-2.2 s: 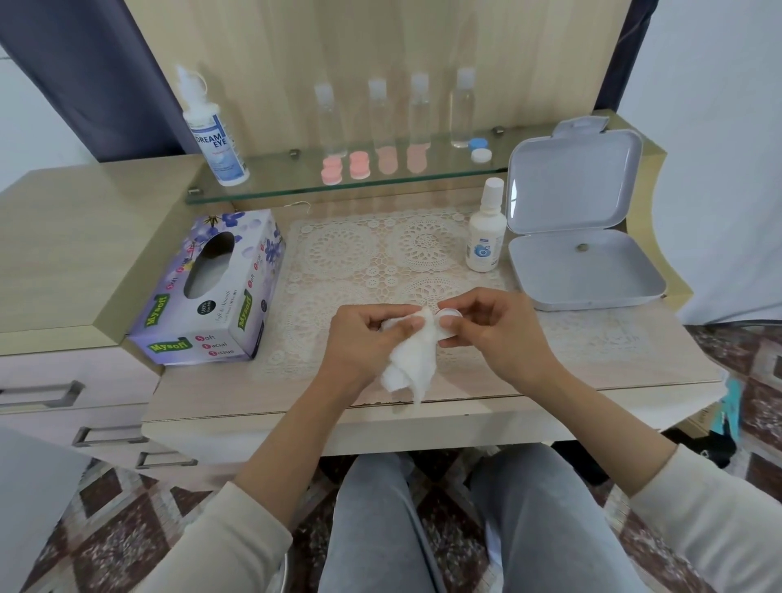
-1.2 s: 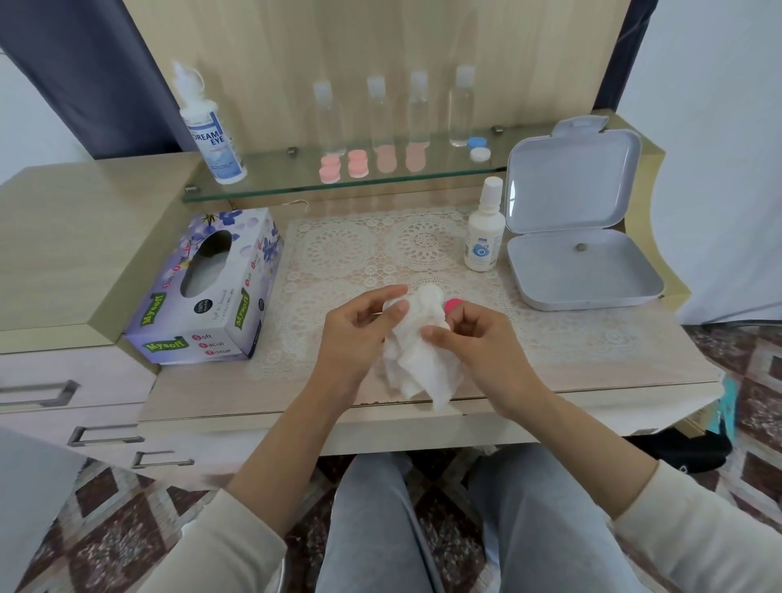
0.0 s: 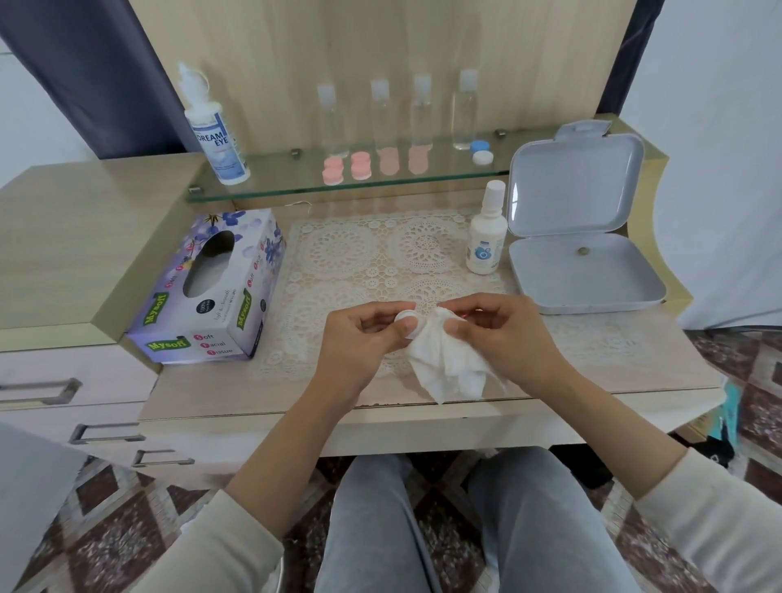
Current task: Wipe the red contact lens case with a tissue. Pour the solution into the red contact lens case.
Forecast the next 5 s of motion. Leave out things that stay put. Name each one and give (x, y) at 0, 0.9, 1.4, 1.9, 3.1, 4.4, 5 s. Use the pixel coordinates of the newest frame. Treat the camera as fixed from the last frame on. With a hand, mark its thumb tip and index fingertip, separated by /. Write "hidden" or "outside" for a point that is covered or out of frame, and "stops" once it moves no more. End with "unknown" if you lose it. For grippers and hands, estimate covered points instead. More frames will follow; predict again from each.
white tissue: (447, 357) (453, 351) (490, 350) (513, 362) (193, 570) (165, 590) outside
left hand: (415, 321)/(415, 304) (417, 307)/(427, 327) (412, 330)/(413, 308) (410, 328)/(407, 312) outside outside (121, 550)/(131, 537)
right hand: (443, 324)/(439, 310) (456, 320)/(449, 304) (477, 321)/(483, 322) (483, 325)/(506, 338) (195, 535)/(193, 531) (188, 583)/(184, 548) (177, 543)/(171, 509)

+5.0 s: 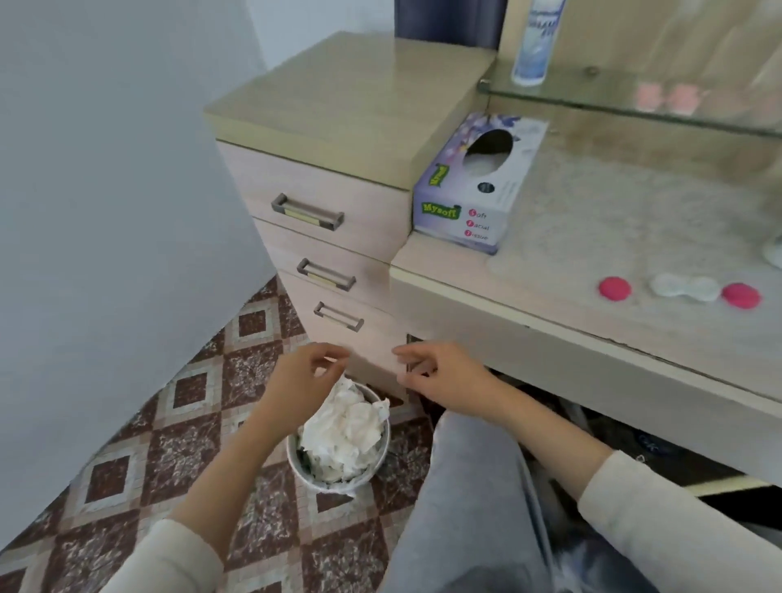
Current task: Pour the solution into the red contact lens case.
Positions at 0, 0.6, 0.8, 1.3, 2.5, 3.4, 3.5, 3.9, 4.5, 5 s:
small white solution bottle: (773, 248) (773, 248) (773, 248) (778, 238) (705, 317) (698, 315) (697, 315) (701, 314) (707, 312) (747, 278)
white bottle cap: outside outside outside outside outside outside outside (629, 235) (603, 240) (584, 243)
left hand: (345, 358)/(353, 352) (585, 272)/(593, 265) (601, 280)/(599, 260) (595, 275)/(601, 256) outside outside outside (627, 242)/(619, 231) (664, 246)/(660, 216) (666, 300)/(667, 273)
right hand: (394, 373)/(387, 347) (694, 312)/(679, 274) outside/(774, 281) outside (746, 310)/outside (744, 310)/(778, 273) (742, 310)/(775, 272) (735, 315)/(781, 277) (744, 311)/(779, 273) (762, 292)/outside

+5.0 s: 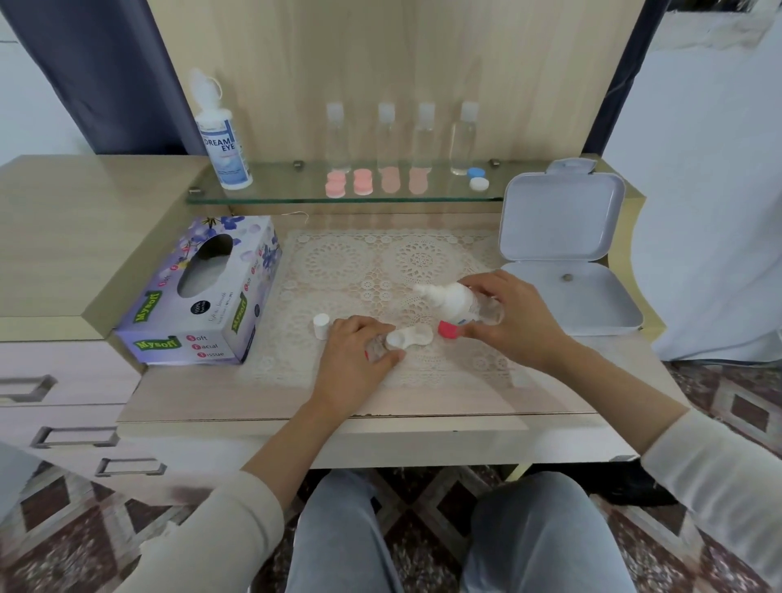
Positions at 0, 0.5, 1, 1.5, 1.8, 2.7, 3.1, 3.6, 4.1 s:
small white solution bottle: (462, 303) (434, 316) (427, 309) (427, 307) (427, 307) (457, 301) (456, 301) (455, 303) (468, 308)
right hand: (447, 331)/(453, 286) (447, 324)/(425, 289) (456, 313)/(416, 289) (458, 311)/(419, 291) (449, 305)/(413, 283) (478, 311)/(444, 283) (472, 302)/(436, 278) (468, 300)/(435, 276) (472, 318)/(451, 278)

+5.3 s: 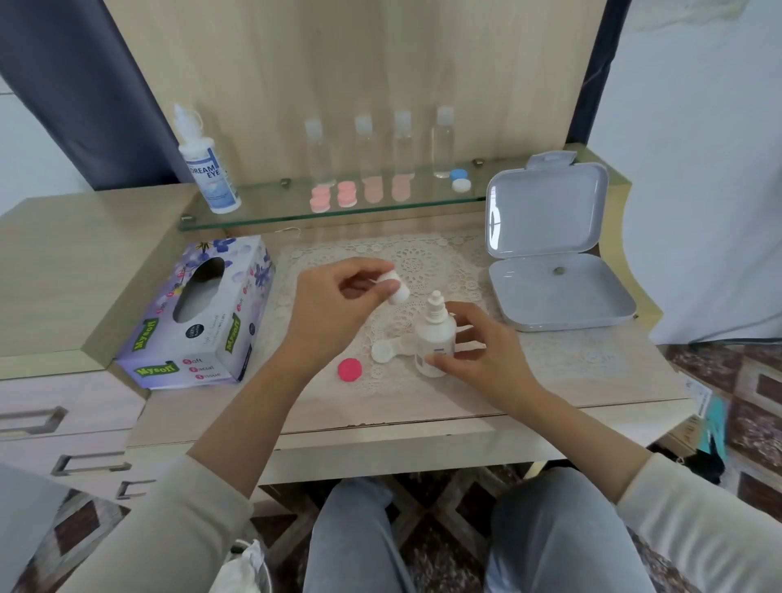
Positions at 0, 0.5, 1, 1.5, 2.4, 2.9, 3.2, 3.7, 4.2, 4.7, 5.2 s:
red lens case cap: (349, 369) (349, 369) (349, 369) (349, 369) (349, 369) (349, 369) (349, 369) (349, 369) (335, 364) (377, 347) (380, 352)
small white solution bottle: (434, 341) (432, 342) (435, 342) (432, 341) (462, 280) (465, 266) stops
white bottle cap: (395, 287) (431, 284) (436, 303) (429, 297) (470, 237) (472, 224) stops
left hand: (393, 283)/(395, 261) (446, 281)/(440, 261) (431, 299)/(459, 281) (436, 299)/(466, 274) (331, 349)/(333, 328) (333, 345)/(335, 324) (331, 344)/(334, 329) (354, 366)/(355, 343) (349, 369)/(349, 349) (392, 355)/(390, 331) (387, 359)/(393, 336)
right hand: (423, 354)/(437, 306) (421, 353)/(432, 304) (424, 355)/(434, 306) (421, 352)/(427, 302) (451, 293)/(469, 255) (454, 270)/(474, 238) (450, 275)/(478, 237) (405, 348)/(416, 326) (399, 359)/(397, 322) (400, 351)/(395, 334) (400, 353)/(402, 340)

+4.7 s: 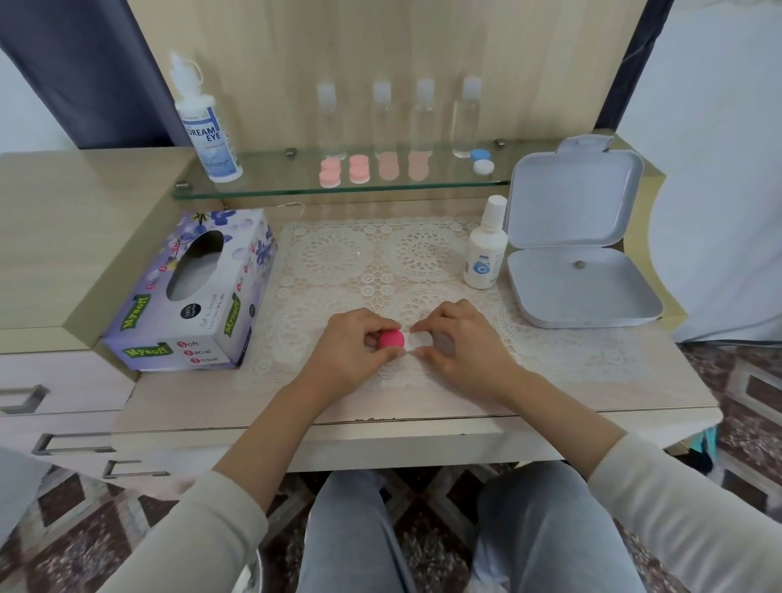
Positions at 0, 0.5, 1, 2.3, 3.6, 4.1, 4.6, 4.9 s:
red lens case cap: hidden hidden hidden hidden (452, 326) (423, 337) stops
left hand: (404, 346)/(401, 320) (397, 350)/(405, 326) (403, 358)/(413, 318) (407, 345)/(388, 332) (406, 355)/(395, 322) (402, 354)/(397, 330) stops
right hand: (412, 343)/(407, 323) (412, 344)/(414, 330) (412, 345)/(414, 330) (413, 343)/(413, 328) (450, 330)/(434, 316) (421, 336)/(412, 336) (406, 356)/(408, 328) (408, 345)/(428, 334)

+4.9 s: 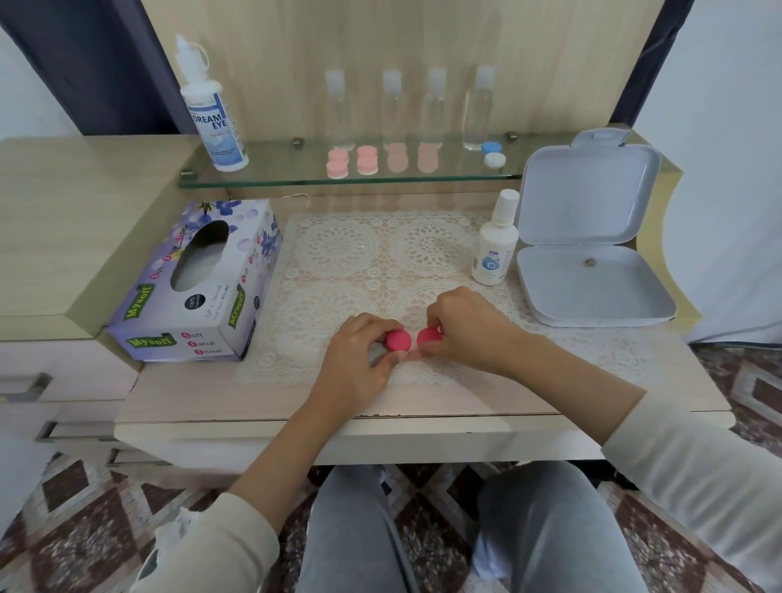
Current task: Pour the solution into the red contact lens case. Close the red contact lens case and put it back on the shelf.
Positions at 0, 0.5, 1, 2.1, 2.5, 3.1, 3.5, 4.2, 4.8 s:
white base of the red contact lens case: (413, 342) (414, 342) (414, 342) (431, 253) (470, 141) (459, 161) stops
red lens case cap: (398, 340) (398, 340) (399, 342) (418, 243) (468, 131) (455, 150) stops
red lens case cap: (429, 337) (429, 337) (428, 337) (442, 258) (452, 215) (463, 166) stops
blue and white contact lens case: (494, 155) (494, 155) (494, 155) (494, 155) (494, 155) (494, 155) (494, 155) (495, 155) (489, 120)
left hand: (410, 352)/(404, 329) (407, 352)/(403, 328) (408, 352)/(404, 329) (385, 294)/(381, 267) (383, 296)/(375, 265) stops
right hand: (415, 340)/(435, 330) (430, 340)/(409, 323) (432, 336)/(412, 333) (437, 265)/(433, 258) (476, 151)/(480, 148) (457, 164)/(468, 161) (468, 138)/(478, 136) (483, 163)/(484, 151) (491, 129)/(484, 117)

